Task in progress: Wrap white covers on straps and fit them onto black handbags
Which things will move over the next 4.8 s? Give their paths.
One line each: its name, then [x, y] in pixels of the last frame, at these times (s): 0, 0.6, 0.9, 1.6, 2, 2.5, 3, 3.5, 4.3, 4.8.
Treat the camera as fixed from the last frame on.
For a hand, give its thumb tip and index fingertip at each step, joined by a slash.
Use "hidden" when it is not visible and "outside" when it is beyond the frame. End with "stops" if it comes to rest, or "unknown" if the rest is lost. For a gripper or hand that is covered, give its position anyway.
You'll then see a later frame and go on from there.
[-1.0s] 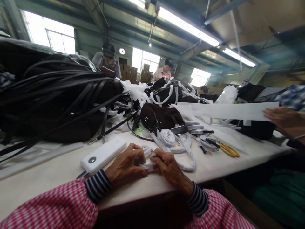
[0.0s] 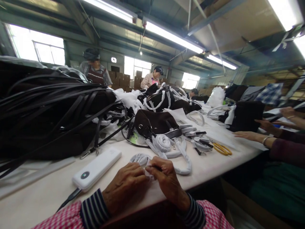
coiled strap in white cover: [142, 163] [146, 166] [149, 168] [145, 176] [145, 177] [146, 178] [145, 176] [143, 176] [150, 171] [144, 178]
white wrapping strip: [37, 176] [37, 176] [37, 176] [37, 176] [37, 176] [37, 176] [37, 176] [37, 176] [37, 176] outside
left hand: [146, 179]/[146, 186] [143, 178]/[144, 174] [146, 183]/[147, 180] [142, 164]/[143, 167] [143, 160]/[140, 165] [140, 159]/[139, 163] [141, 159]/[138, 163] [144, 157]/[138, 164] [146, 174]/[145, 173] [12, 187]/[20, 187]
right hand: [147, 166]/[150, 175] [155, 179]/[155, 165] [155, 177]/[152, 171] [151, 166]/[148, 167] [155, 166]/[148, 165] [150, 170]/[144, 169] [149, 167]/[145, 168] [150, 172]/[142, 170] [147, 157]/[146, 160] [122, 178]/[123, 185]

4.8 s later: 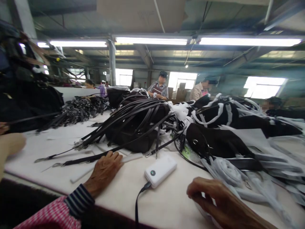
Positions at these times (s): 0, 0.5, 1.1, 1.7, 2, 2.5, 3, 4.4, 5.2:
coiled strap in white cover: [208, 210] [208, 210] [217, 205] [217, 207] [217, 205] [212, 204] [209, 204] [215, 207] [215, 208]
white wrapping strip: [109, 165] [188, 163] [238, 198] [222, 197] [223, 201] [223, 200] [218, 199] hidden outside
left hand: [119, 162]/[120, 164] [195, 175]/[199, 186] [211, 194]/[215, 199] [213, 198]/[214, 209] [211, 198]/[215, 214] [201, 193]/[206, 194] [202, 194]/[202, 191] [206, 197]/[206, 196] [208, 196]/[204, 194]
right hand: [192, 195]/[191, 202] [216, 176]/[208, 162] [268, 215]/[251, 205] [240, 202]/[247, 211] [236, 201]/[240, 210] [217, 194]/[222, 197] [210, 199]/[222, 200] unknown

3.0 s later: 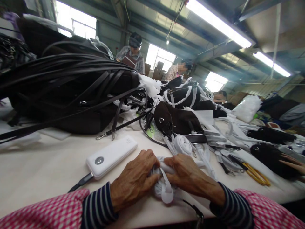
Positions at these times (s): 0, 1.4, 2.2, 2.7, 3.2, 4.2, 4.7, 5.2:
coiled strap in white cover: [163, 181] [168, 183] [168, 183] [164, 182] [168, 182] [170, 185] [168, 181] [167, 181]
white wrapping strip: [172, 172] hidden [220, 204] [222, 208] [217, 203] [219, 212] [210, 216] [205, 216]
left hand: [158, 174]/[159, 170] [162, 175]/[162, 174] [164, 173]/[161, 172] [165, 173]/[162, 173] [167, 178]/[170, 174] [159, 176]/[165, 172] [162, 176]/[166, 174] [163, 174]/[166, 174]

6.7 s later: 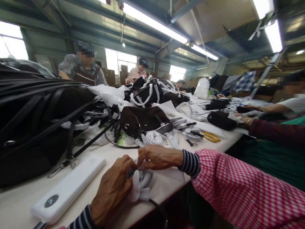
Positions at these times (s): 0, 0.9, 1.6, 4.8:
white wrapping strip: [160, 174] [155, 178] [158, 176] [163, 185]
left hand: [132, 175]/[135, 173] [147, 184]/[145, 195] [130, 170]/[134, 166] unknown
right hand: [144, 168]/[138, 170] [144, 169]/[141, 168] [140, 163]/[138, 167] [145, 167]/[147, 170]

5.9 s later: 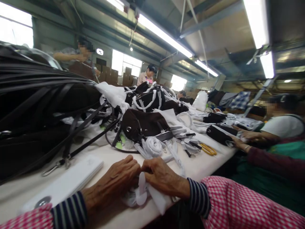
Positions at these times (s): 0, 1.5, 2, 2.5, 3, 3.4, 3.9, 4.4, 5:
coiled strap in white cover: [136, 192] [134, 195] [133, 198] [132, 199] [133, 198] stops
white wrapping strip: [158, 198] [154, 183] [149, 179] [148, 187] [150, 194] [152, 191] [152, 193] [152, 196] [154, 188]
left hand: [133, 176]/[136, 181] [127, 178]/[129, 183] [128, 182]/[130, 182] [129, 185]/[132, 180] [130, 184]/[131, 186] [131, 186]/[134, 187] [130, 186]/[135, 183] [131, 182]/[135, 179] [124, 183]/[128, 185]
right hand: [145, 174]/[144, 178] [138, 173]/[140, 177] [137, 175]/[144, 175] [137, 178]/[144, 182] [138, 180]/[143, 184] [138, 180]/[139, 182] [132, 182]/[133, 176] [139, 178]/[138, 177] [143, 181]/[142, 183]

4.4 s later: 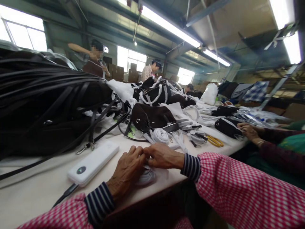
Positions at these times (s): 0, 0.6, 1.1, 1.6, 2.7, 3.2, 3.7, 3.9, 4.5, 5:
coiled strap in white cover: [145, 174] [145, 175] [145, 174] [144, 174] [144, 174] [143, 174] [143, 176] [143, 175] [143, 176] [139, 172]
white wrapping strip: [160, 174] [162, 168] [160, 170] [152, 162] [160, 160] [156, 162] [143, 173] [144, 177] [140, 176] [140, 167]
left hand: [142, 164]/[145, 161] [137, 164]/[140, 166] [139, 163]/[146, 162] [138, 165]/[144, 161] [145, 161]/[144, 162] [145, 161]/[144, 162] [145, 162]/[141, 164] [142, 165]/[143, 162] [139, 165]/[142, 163] [128, 168]/[134, 166]
right hand: [149, 160]/[147, 160] [152, 162]/[151, 163] [149, 162]/[144, 150] [154, 176]/[150, 173] [167, 165]/[159, 158] [156, 159]/[146, 165] [150, 161]/[147, 166] [151, 165]/[146, 168] [148, 167]/[147, 168] [144, 169]/[149, 168]

